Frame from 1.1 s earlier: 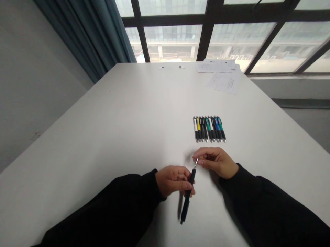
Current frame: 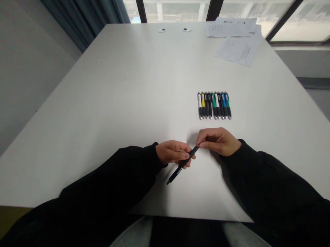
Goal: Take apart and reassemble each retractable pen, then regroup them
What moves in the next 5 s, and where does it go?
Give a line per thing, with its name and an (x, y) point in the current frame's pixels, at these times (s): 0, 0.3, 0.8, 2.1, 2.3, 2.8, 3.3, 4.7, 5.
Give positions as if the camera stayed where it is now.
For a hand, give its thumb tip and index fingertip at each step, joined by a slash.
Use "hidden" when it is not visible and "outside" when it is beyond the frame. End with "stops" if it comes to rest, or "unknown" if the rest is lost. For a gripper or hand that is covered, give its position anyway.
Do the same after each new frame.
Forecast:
black retractable pen: (183, 165) (181, 162) (181, 164) (182, 167) (183, 167) (183, 169) (183, 129) (184, 108) (193, 105)
small silver pen tip: (199, 145) (197, 146) (197, 147) (198, 149) (199, 148) (201, 144) (203, 140) hidden hidden
left hand: (192, 157)/(194, 159) (189, 155)/(194, 158) (190, 157)/(194, 160) (192, 162)/(191, 160) (192, 162)/(191, 160) (192, 166)/(190, 161) (179, 128)/(176, 125) (187, 113)/(185, 110) (195, 107)/(192, 105)
right hand: (200, 146)/(199, 146) (200, 147)/(199, 147) (199, 149)/(198, 147) (193, 145)/(208, 151) (194, 144)/(205, 152) (193, 145)/(205, 153) (197, 141)/(195, 136) (191, 140)/(189, 142) (204, 144)/(201, 145)

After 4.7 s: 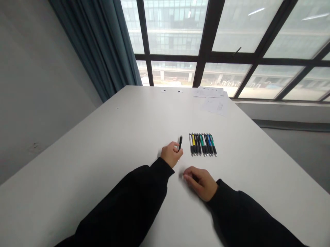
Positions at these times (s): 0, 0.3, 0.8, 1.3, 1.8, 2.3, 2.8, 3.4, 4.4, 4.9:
black retractable pen: (179, 146) (187, 144) (189, 144) (188, 144) (188, 144) (188, 144) (188, 144) (188, 141) (176, 140) (153, 142)
bunch of colorful retractable pens: (203, 144) (203, 144) (203, 144) (203, 144) (203, 144) (203, 144) (203, 144) (202, 145) (189, 145) (165, 146)
left hand: (182, 150)/(180, 148) (188, 145)/(186, 144) (191, 145)/(187, 146) (169, 241)/(183, 191) (171, 232)/(184, 189) unknown
right hand: (186, 177)/(184, 179) (198, 180)/(196, 182) (196, 184)/(191, 183) (212, 234)/(198, 193) unknown

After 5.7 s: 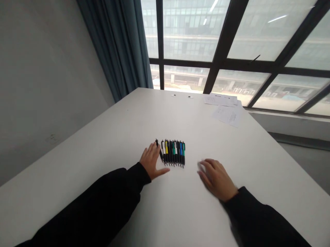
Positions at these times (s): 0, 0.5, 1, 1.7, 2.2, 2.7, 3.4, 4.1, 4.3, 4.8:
left hand: (168, 168)/(162, 145) (171, 166)/(170, 147) (170, 166)/(171, 149) (172, 165)/(173, 150) (173, 165)/(173, 146) (163, 152)/(164, 141) (163, 152)/(165, 141) (165, 147)/(168, 140) (168, 147)/(168, 140) (170, 167)/(169, 158)
right hand: (200, 172)/(199, 163) (184, 176)/(183, 159) (184, 176)/(182, 159) (183, 176)/(182, 159) (183, 177)/(183, 158) (183, 166)/(186, 150) (183, 166)/(184, 151) (183, 166)/(184, 152) (183, 166)/(184, 152) (186, 179)/(189, 159)

